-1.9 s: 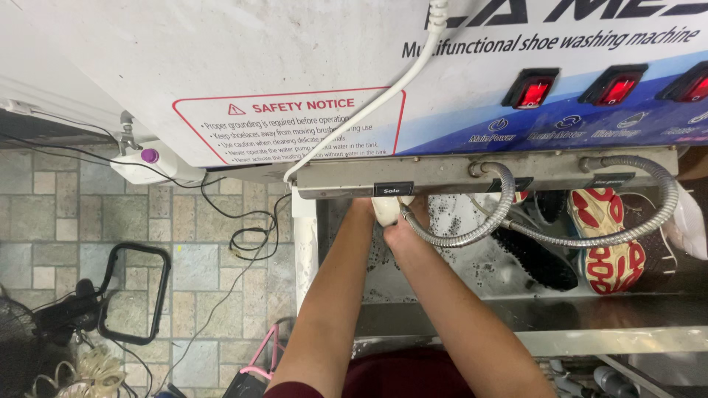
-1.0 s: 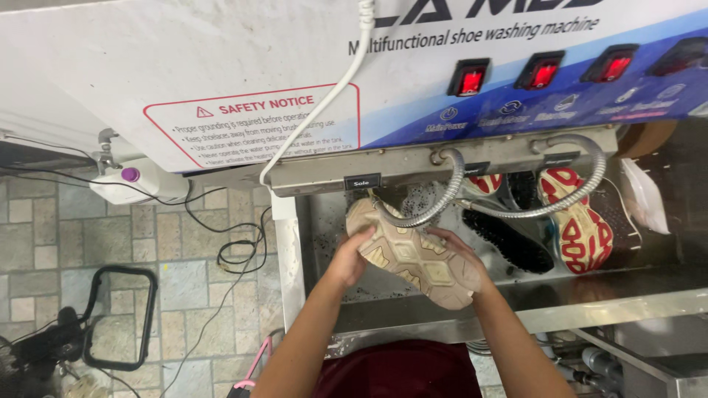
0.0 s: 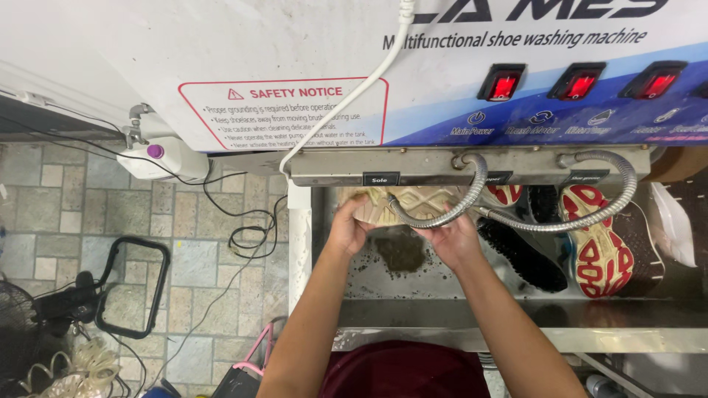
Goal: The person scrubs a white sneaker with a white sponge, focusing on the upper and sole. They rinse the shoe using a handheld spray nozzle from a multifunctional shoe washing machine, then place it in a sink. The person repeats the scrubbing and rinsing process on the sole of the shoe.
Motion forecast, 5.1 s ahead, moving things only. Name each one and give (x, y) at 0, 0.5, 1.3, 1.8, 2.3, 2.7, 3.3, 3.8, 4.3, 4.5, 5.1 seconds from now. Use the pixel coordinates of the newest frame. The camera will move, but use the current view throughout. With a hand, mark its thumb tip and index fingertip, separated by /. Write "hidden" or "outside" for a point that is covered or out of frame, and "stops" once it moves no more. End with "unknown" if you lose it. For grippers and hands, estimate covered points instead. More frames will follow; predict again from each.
white sneaker with beige sole: (405, 207) (403, 204) (398, 204) (393, 207) (390, 207) (403, 240) (404, 258) (397, 239) (398, 240) (398, 239) (401, 233)
left hand: (364, 195)/(372, 186) (356, 191)/(377, 180) (353, 194)/(369, 180) (335, 189)/(360, 184) (331, 192)/(354, 180) (352, 231)/(368, 207) (382, 236)/(383, 211) (381, 209)/(376, 189) (392, 227)/(386, 195) (390, 217)/(381, 194) (381, 209)/(377, 190)
right hand: (450, 204)/(433, 198) (449, 192)/(426, 190) (444, 199)/(426, 189) (445, 201)/(423, 195) (443, 196)/(418, 196) (451, 255)/(446, 220) (405, 249)/(400, 223) (395, 207)/(392, 188) (402, 219)/(397, 196) (399, 211)/(396, 192) (390, 203)/(387, 195)

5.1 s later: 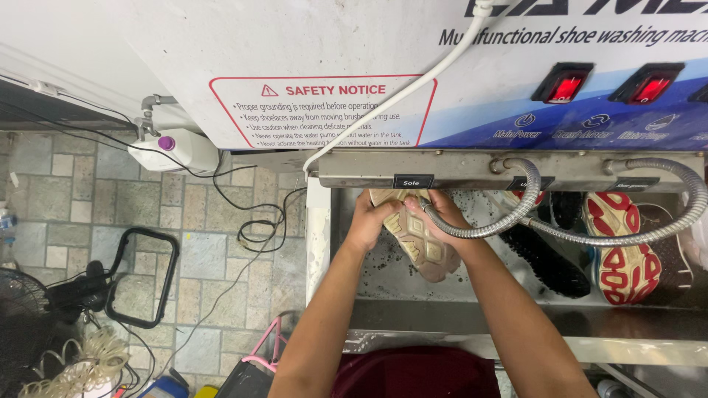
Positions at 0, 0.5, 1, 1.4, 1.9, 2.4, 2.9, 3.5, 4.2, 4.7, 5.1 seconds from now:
white sneaker with beige sole: (417, 231) (413, 239) (384, 245) (371, 226) (364, 213) (369, 217) (374, 215) (384, 214) (377, 213) (384, 211) (389, 219)
left hand: (398, 206)/(394, 187) (404, 234)/(382, 189) (366, 274)/(367, 246) (313, 230)/(336, 220) (307, 211)/(332, 195) (311, 227)/(337, 204) (322, 200)/(347, 190) (327, 203)/(350, 188) (322, 199)/(346, 186) (325, 203)/(347, 187) (333, 224)/(356, 203)
right hand: (407, 200)/(403, 191) (416, 219)/(417, 193) (426, 218)/(416, 201) (417, 193)/(398, 194) (422, 186)/(409, 181) (418, 193)/(405, 188) (441, 191)/(424, 179) (445, 204)/(437, 186) (439, 193)/(432, 179) (442, 197)/(432, 182) (448, 206)/(433, 188)

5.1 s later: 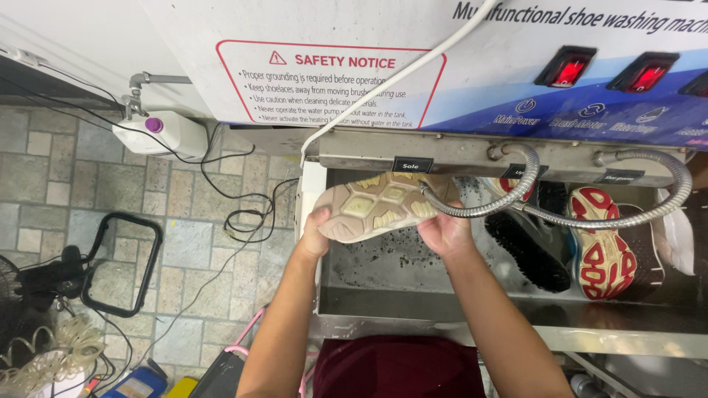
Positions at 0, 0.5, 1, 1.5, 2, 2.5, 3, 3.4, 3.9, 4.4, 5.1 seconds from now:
white sneaker with beige sole: (384, 206) (407, 224) (430, 215) (410, 189) (403, 191) (408, 190) (401, 189) (392, 192) (408, 209) (449, 254) (419, 258)
left hand: (328, 208)/(351, 189) (341, 233)/(368, 197) (372, 207)/(385, 195) (353, 177)/(367, 165) (344, 186)/(359, 171) (348, 174)/(362, 160) (336, 174)/(347, 162) (326, 175)/(336, 162) (352, 217)/(358, 190) (405, 282)/(393, 248) (425, 306)/(400, 250)
right hand: (442, 195)/(429, 177) (460, 238)/(461, 189) (477, 225)/(454, 217) (466, 180)/(441, 179) (460, 189)/(439, 182) (459, 194)/(446, 177) (450, 188)/(433, 178) (441, 193)/(427, 178) (469, 222)/(447, 206) (507, 250)/(477, 223) (428, 250)/(429, 207)

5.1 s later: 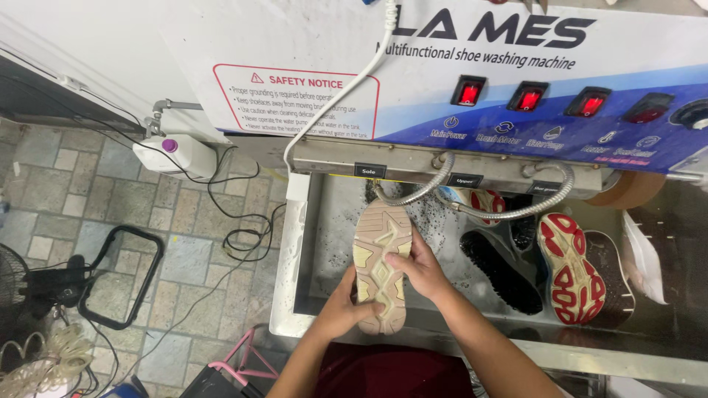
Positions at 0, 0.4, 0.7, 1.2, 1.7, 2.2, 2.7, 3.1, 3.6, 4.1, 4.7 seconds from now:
white sneaker with beige sole: (382, 265) (374, 258) (357, 256) (357, 235) (363, 234) (373, 244) (364, 258) (365, 245) (356, 235) (345, 209) (337, 232)
left hand: (383, 308)/(367, 258) (373, 289)/(364, 252) (346, 254)/(366, 248) (352, 242)/(355, 221) (354, 235)/(360, 214) (371, 271)/(376, 245) (332, 267)/(331, 239) (324, 253)/(319, 225) (306, 220)/(311, 217) (302, 195)/(309, 192) (328, 247)/(318, 222)
right hand: (391, 259)/(394, 221) (390, 238)/(388, 214) (377, 223)/(371, 203) (366, 206)/(356, 199) (375, 210)/(371, 193) (400, 283)/(397, 247) (403, 284)/(391, 243) (411, 261)/(417, 225) (402, 236)/(390, 224) (397, 199)/(378, 200) (371, 185)/(352, 187)

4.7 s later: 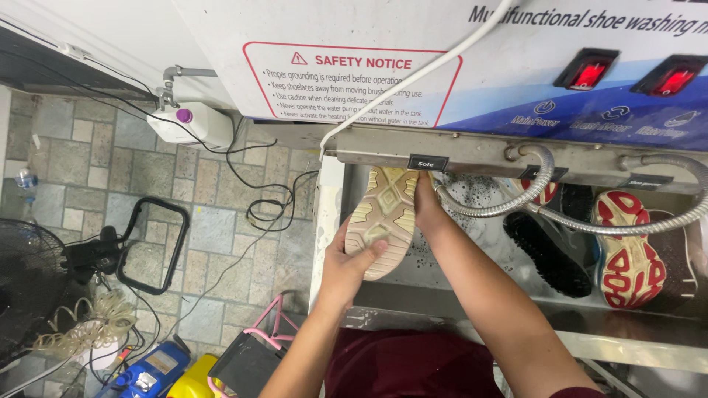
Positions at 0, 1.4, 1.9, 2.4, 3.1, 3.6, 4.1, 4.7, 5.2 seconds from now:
white sneaker with beige sole: (383, 219) (381, 213) (373, 201) (384, 208) (381, 239) (413, 241) (407, 210) (372, 193) (391, 206)
left hand: (383, 244)/(368, 212) (375, 228)/(359, 198) (363, 201)/(353, 170) (378, 219)/(359, 180) (345, 291)/(350, 236) (355, 234)/(365, 210) (367, 168)/(395, 167) (356, 156)/(381, 159) (360, 170)/(390, 172)
right hand: (415, 162)/(393, 163) (394, 151)/(369, 154) (383, 145)/(359, 151) (385, 143)/(361, 147) (433, 179)/(403, 177) (485, 237)/(462, 214) (427, 229)/(402, 212) (380, 188)/(375, 179) (393, 229)/(387, 200)

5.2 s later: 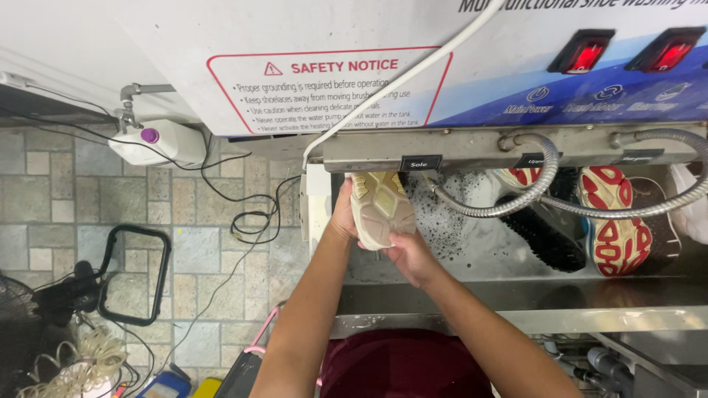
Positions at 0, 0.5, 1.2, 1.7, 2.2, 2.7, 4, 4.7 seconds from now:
white sneaker with beige sole: (382, 208) (359, 202) (361, 201) (367, 201) (401, 216) (415, 223) (339, 290) (340, 287)
left hand: (344, 175)/(375, 173) (330, 166)/(362, 166) (339, 168)/(362, 158) (329, 173)/(365, 171) (352, 200)/(369, 183) (369, 228)/(370, 211) (330, 284)/(318, 271) (331, 286)/(319, 274)
right hand: (388, 233)/(377, 203) (363, 207)/(366, 182) (359, 221)/(370, 177) (376, 214)/(372, 192) (457, 244)/(438, 214) (489, 204)/(462, 189) (355, 265)/(351, 253) (352, 276)/(356, 269)

